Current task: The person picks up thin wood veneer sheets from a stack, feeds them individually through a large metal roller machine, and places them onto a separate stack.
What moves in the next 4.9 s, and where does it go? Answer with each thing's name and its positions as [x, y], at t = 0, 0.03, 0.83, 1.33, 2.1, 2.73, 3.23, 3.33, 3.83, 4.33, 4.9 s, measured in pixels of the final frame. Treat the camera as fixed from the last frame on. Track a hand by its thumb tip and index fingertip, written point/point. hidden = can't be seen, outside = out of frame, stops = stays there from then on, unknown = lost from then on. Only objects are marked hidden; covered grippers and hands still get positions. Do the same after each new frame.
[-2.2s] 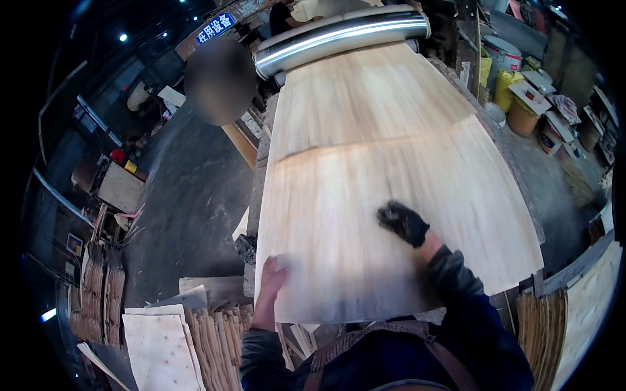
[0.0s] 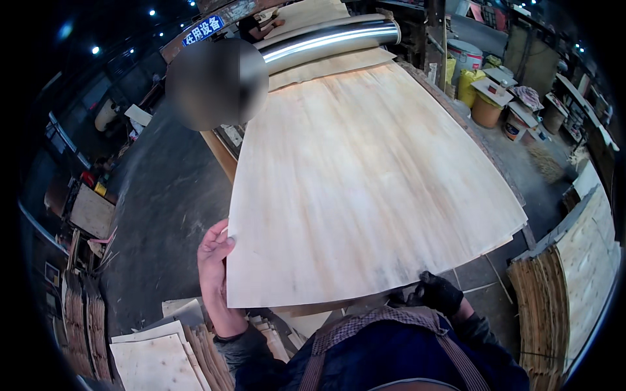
pale wood veneer sheet: [357, 181] [356, 179] [349, 110] [328, 82] hidden hidden hidden hidden hidden hidden hidden
pale wood veneer sheet: hidden hidden [375, 230] [365, 191] [374, 136] [326, 68] [326, 68] [326, 68] hidden hidden hidden
pale wood veneer sheet: hidden hidden hidden hidden [380, 261] [377, 200] [363, 177] [365, 171] [370, 132] [350, 99] [350, 99]
pale wood veneer sheet: hidden hidden hidden hidden hidden hidden hidden hidden [383, 249] [380, 207] [370, 175]
left hand: [233, 240]/[232, 221] [231, 237]/[230, 218] [286, 269]/[270, 258] [268, 257]/[264, 241] [257, 255]/[249, 248] [271, 270]/[267, 253] [252, 240]/[247, 219] [248, 238]/[240, 216] [280, 273]/[267, 264] [279, 277]/[276, 266] [256, 255]/[251, 235]
right hand: [426, 275]/[419, 284] [429, 273]/[422, 282] [378, 170]/[376, 170] [402, 263]/[388, 263] [404, 214]/[396, 216] [383, 219]/[377, 215] [438, 269]/[427, 279] [442, 262]/[433, 271] [406, 186]/[401, 187] [392, 209]/[382, 205] [430, 274]/[425, 283]

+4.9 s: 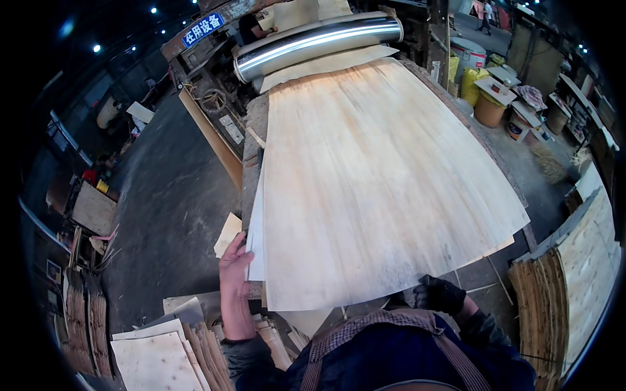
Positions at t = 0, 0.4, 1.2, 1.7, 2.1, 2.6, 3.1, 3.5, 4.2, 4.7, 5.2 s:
pale wood veneer sheet: [370, 176] [378, 159] [344, 83] [344, 83] hidden hidden hidden hidden hidden hidden hidden
whitish split veneer sheet: hidden hidden [383, 171] [379, 152] [391, 118] [347, 59] [347, 59] [347, 59] hidden hidden hidden
veneer sheet with dark knots: hidden hidden hidden [355, 287] [355, 287] [381, 208] [376, 181] [379, 158] [355, 103] [337, 61] hidden
gray-streaked veneer sheet: hidden hidden hidden hidden hidden hidden hidden hidden [378, 218] [374, 170] [371, 151]
left hand: [254, 256]/[249, 236] [265, 275]/[261, 259] [260, 259]/[262, 246] [246, 250]/[250, 237] [280, 273]/[266, 264] [278, 277]/[272, 269] [250, 256]/[248, 241] [252, 259]/[248, 247] [299, 281]/[288, 271] [288, 272]/[283, 261] [265, 256]/[259, 242]
right hand: [430, 276]/[424, 285] [423, 238]/[419, 243] [390, 243]/[380, 241] [424, 255]/[416, 262] [396, 203]/[392, 206] [374, 198]/[372, 196] [418, 277]/[408, 285] [427, 251]/[421, 255] [385, 167]/[376, 169] [417, 259]/[410, 260] [421, 238]/[417, 244]

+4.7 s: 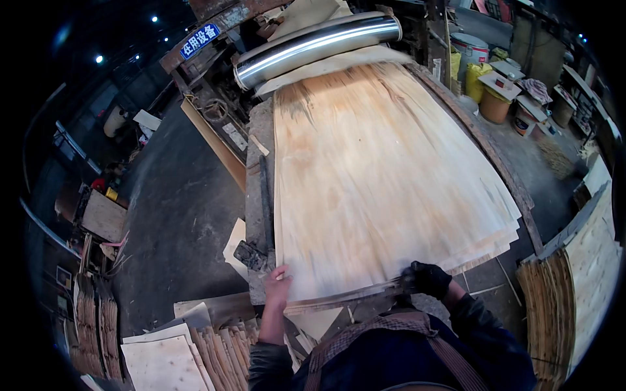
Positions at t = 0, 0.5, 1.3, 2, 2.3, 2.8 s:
gray-streaked veneer sheet: [372, 176] [366, 158] [345, 101] [345, 101] hidden hidden
gray-streaked veneer sheet: hidden [368, 276] [368, 276] [367, 173] [372, 155] [365, 122]
left hand: [290, 278]/[286, 267] [266, 263]/[261, 249] [290, 286]/[280, 275] [259, 271]/[255, 254] [278, 279]/[273, 269] [297, 287]/[277, 278]
right hand: [418, 265]/[410, 266] [420, 245]/[416, 250] [380, 207]/[376, 203] [427, 263]/[422, 268] [412, 238]/[410, 240] [393, 176]/[391, 176]

